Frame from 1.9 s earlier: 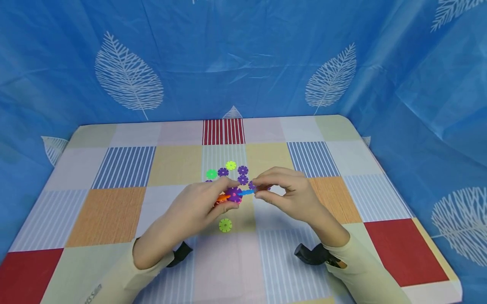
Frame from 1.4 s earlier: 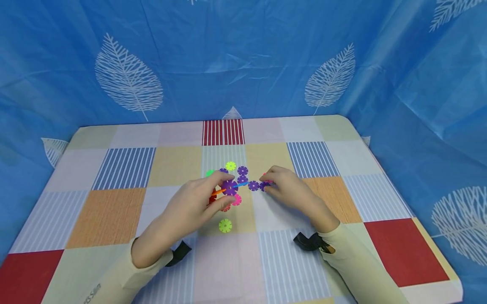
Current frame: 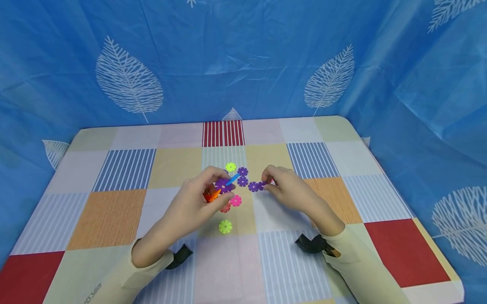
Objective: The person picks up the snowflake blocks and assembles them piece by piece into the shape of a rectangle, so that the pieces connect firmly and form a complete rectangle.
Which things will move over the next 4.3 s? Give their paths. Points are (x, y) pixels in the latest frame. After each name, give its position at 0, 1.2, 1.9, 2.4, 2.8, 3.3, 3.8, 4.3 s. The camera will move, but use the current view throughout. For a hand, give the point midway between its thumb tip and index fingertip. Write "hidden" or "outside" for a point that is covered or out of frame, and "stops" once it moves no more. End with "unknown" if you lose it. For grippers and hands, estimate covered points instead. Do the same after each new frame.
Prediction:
multicolored snowflake block chain: (220, 187) (213, 177) (224, 186) (227, 194) (226, 199) (227, 199) (226, 201) (236, 208)
purple snowflake block: (260, 186) (258, 187) (249, 188) (246, 191) (246, 193) (248, 192) (247, 194) (251, 190)
left hand: (234, 190) (219, 174) (235, 183) (239, 188) stops
right hand: (265, 184) (261, 189) (255, 191) (252, 194) (250, 198) (253, 198) (252, 201) (256, 196)

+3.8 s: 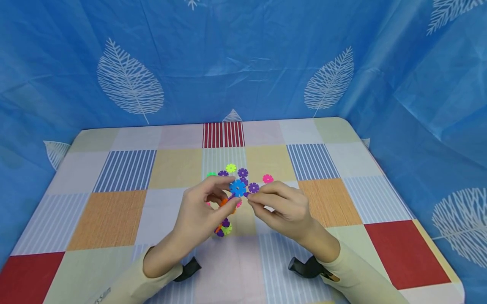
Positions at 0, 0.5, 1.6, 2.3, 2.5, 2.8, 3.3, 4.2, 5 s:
multicolored snowflake block chain: (226, 202) (236, 209) (238, 215) (231, 211) stops
right hand: (252, 202) (256, 196) (250, 199) (258, 185) (256, 188) (258, 190) (257, 185) (258, 190) (258, 193)

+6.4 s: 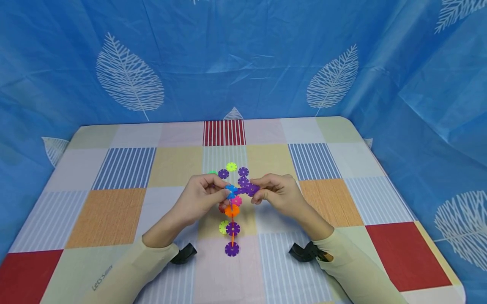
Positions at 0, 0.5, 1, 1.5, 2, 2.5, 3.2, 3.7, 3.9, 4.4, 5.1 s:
multicolored snowflake block chain: (232, 211) (229, 211) (228, 212) (227, 212) (227, 213) (226, 213) (226, 212) (226, 213) (227, 212) (227, 214) (218, 209)
purple snowflake block: (241, 191) (240, 191) (237, 193) (234, 191) (235, 193) (234, 193) (232, 191) (232, 192) (232, 190) (232, 192) (224, 189)
purple snowflake block: (253, 190) (251, 191) (246, 192) (243, 191) (244, 192) (244, 193) (242, 191) (242, 192) (242, 190) (242, 192) (233, 188)
pink snowflake block: hidden (268, 175) (268, 175) (269, 177) (269, 178) (265, 181) (255, 189) (253, 193) (254, 190) (253, 191) (245, 187)
right hand: (254, 191) (251, 193) (248, 195) (262, 172) (270, 179) (266, 180) (256, 191) (256, 192) (258, 191) (257, 193) (250, 189)

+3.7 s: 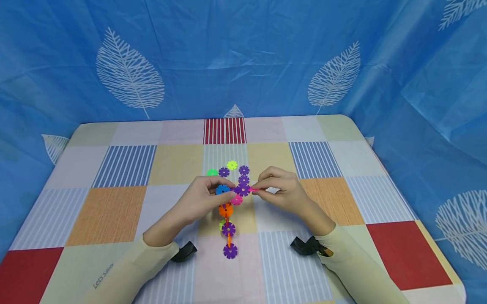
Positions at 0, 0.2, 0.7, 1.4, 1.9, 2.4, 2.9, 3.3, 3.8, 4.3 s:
purple snowflake block: (243, 190) (242, 188) (243, 190) (234, 185) (236, 190) (235, 191) (236, 188) stops
pink snowflake block: (254, 191) (254, 188) (254, 188) (245, 184) (247, 188) (247, 190) (247, 187) stops
pink snowflake block: (237, 200) (237, 200) (237, 200) (237, 200) (237, 200) (244, 205) (249, 199) (253, 187) (257, 180) (258, 180)
left hand: (237, 193) (236, 192) (237, 194) (228, 189) (229, 193) (229, 194) (229, 191) stops
right hand: (257, 189) (258, 189) (258, 190) (251, 187) (245, 208) (243, 210) (246, 203) (253, 189) (259, 179) (260, 179)

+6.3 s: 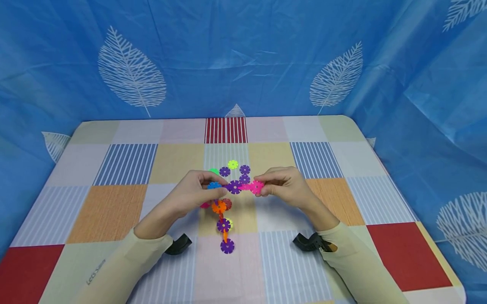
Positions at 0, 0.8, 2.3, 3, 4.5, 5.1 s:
multicolored snowflake block chain: (219, 207) (220, 205) (209, 220) stops
purple snowflake block: (234, 187) (233, 183) (224, 197) (224, 195) (220, 190) (221, 191)
pink snowflake block: (246, 187) (245, 182) (236, 197) (236, 196) stops
pink snowflake block: (257, 187) (256, 182) (247, 195) (247, 193) (243, 188) (244, 192)
purple snowflake block: (244, 179) (244, 179) (244, 179) (244, 179) (244, 178) (256, 188)
left hand: (228, 190) (234, 185) (239, 201) (239, 200) (232, 194) (232, 195)
right hand: (260, 187) (259, 182) (248, 198) (248, 196) (252, 184) (254, 189)

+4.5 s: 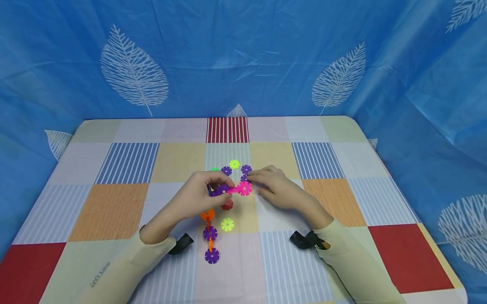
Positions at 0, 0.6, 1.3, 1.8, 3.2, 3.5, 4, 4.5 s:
multicolored snowflake block chain: (208, 216) (208, 216) (206, 219) (209, 220) (217, 221) (220, 222) (235, 228) (241, 227)
purple snowflake block: (221, 190) (222, 191) (217, 192) (219, 193) (221, 201) (224, 202) (231, 205) (236, 207)
pink snowflake block: (244, 188) (246, 192) (239, 184) (240, 184) (234, 182) (235, 182) (238, 184) (239, 186)
purple snowflake block: (245, 178) (257, 188) (261, 195) (264, 196) (259, 183) (255, 183) stops
left hand: (234, 194) (233, 195) (235, 191) (239, 188) (233, 178) (234, 179) (236, 183) (240, 184)
right hand: (253, 184) (256, 189) (262, 190) (266, 197) (259, 188) (255, 188) stops

